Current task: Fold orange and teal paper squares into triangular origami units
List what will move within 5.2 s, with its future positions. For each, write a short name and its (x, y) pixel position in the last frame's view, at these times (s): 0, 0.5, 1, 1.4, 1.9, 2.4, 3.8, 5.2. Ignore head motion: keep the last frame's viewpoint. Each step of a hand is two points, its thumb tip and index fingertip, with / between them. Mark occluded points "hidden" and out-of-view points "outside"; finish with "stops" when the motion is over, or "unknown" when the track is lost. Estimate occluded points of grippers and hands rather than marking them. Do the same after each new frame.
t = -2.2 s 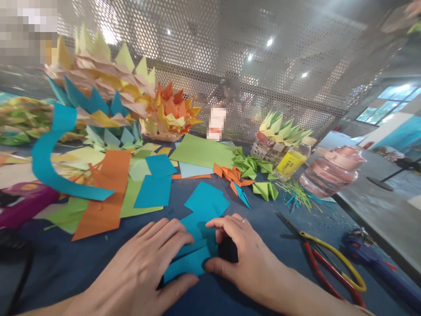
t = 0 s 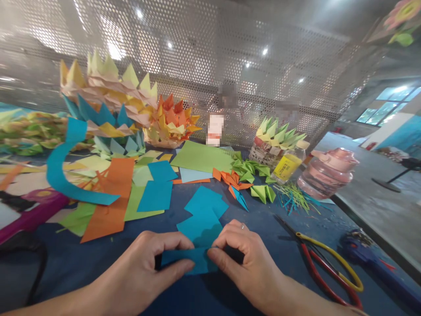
teal paper square: (189, 261) (189, 262) (189, 263) (191, 268) (191, 263) (194, 267) (194, 245) (204, 236)
left hand: (193, 257)/(192, 260) (193, 256)/(192, 264) (194, 257)/(193, 268) (192, 264)/(191, 276) (197, 275)/(188, 278) (195, 277)/(184, 292) (193, 261)/(185, 262) (189, 215)/(185, 232)
right hand: (207, 248)/(217, 266) (203, 258)/(214, 267) (204, 255)/(220, 268) (197, 274)/(203, 269) (202, 264)/(211, 272) (198, 282)/(206, 276) (218, 255)/(225, 261) (227, 225)/(230, 234)

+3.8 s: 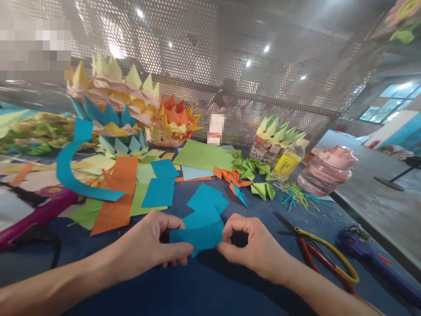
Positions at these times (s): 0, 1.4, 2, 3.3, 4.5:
teal paper square: (197, 238) (205, 229) (203, 231) (202, 247) (196, 244)
left hand: (196, 252)/(188, 253) (191, 209)/(187, 226) (190, 238)/(196, 219) (190, 262)/(205, 268) (192, 288)/(198, 276)
right hand: (219, 247)/(226, 253) (228, 220)/(231, 228) (222, 237)/(219, 207) (217, 252)/(213, 258) (204, 251)/(211, 254)

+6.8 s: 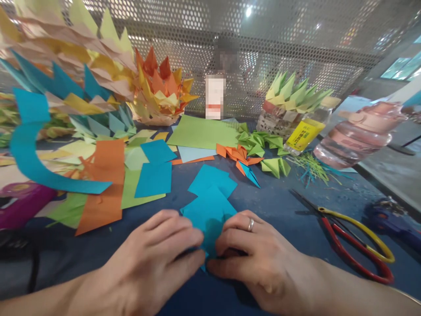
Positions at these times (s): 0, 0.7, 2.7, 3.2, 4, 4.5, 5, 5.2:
teal paper square: (210, 239) (202, 236) (205, 253) (202, 254) (201, 240) (202, 240) (207, 242) (207, 244)
left hand: (202, 251)/(205, 259) (189, 282)/(205, 273) (177, 291)/(199, 259) (173, 267)/(197, 266) (196, 275)/(215, 266) (196, 260)/(209, 270) (209, 305)/(210, 275) (200, 304)/(200, 284)
right hand: (226, 260)/(212, 272) (233, 236)/(218, 242) (223, 258)/(222, 266) (219, 264)/(224, 276) (213, 257)/(222, 263) (213, 257)/(223, 261) (219, 254)/(220, 235) (229, 254)/(218, 230)

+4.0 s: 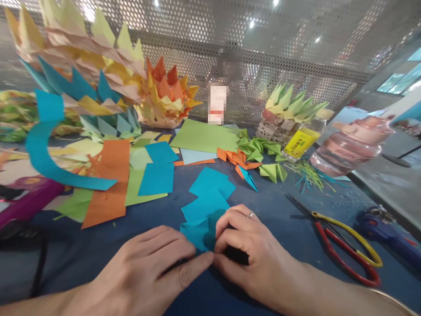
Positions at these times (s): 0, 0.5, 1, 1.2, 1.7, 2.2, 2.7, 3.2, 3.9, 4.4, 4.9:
teal paper square: (201, 237) (201, 238) (206, 240) (206, 242) (207, 243) (207, 246) (205, 244) stops
left hand: (196, 267)/(213, 262) (197, 254)/(207, 266) (206, 298)/(207, 271) (198, 296)/(198, 279) (204, 282)/(209, 271) (203, 291)/(210, 279) (203, 298)/(210, 282) (210, 299)/(213, 277) (212, 299)/(212, 277) (210, 304)/(210, 280) (208, 292)/(213, 275)
right hand: (212, 254)/(219, 260) (211, 254)/(221, 258) (216, 252)/(218, 234) (227, 252)/(217, 229) (226, 235)/(221, 246) (217, 265)/(224, 266) (212, 258)/(220, 257) (210, 260)/(219, 255) (212, 251)/(215, 211) (220, 233)/(215, 220) (241, 253)/(216, 259)

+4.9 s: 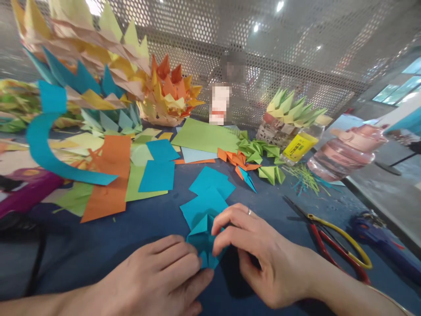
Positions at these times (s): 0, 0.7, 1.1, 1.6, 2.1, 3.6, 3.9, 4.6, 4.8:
teal paper square: (205, 240) (205, 240) (205, 239) (211, 244) (214, 244) (222, 245) (220, 245) (216, 243) (216, 244)
right hand: (239, 251)/(216, 256) (233, 267)/(225, 264) (226, 273)/(222, 264) (229, 265)/(230, 272) (227, 254)/(227, 267) (231, 279)/(238, 230) (232, 275)/(233, 245) (228, 251)/(233, 259) (228, 251)/(235, 260)

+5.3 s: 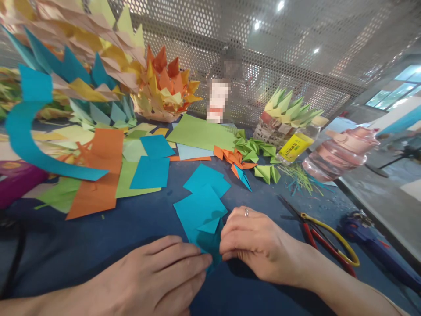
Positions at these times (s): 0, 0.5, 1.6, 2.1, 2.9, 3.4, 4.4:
left hand: (202, 296)/(208, 275) (203, 294)/(211, 276) (187, 290)/(210, 280) (197, 286)/(209, 275) (197, 281)/(209, 275) (191, 280)/(206, 282) (188, 244)/(210, 246)
right hand: (224, 247)/(224, 261) (223, 253)/(225, 264) (212, 248)/(224, 253) (214, 246)/(228, 244) (231, 226)/(230, 231) (220, 233)/(226, 227) (214, 251)/(227, 232)

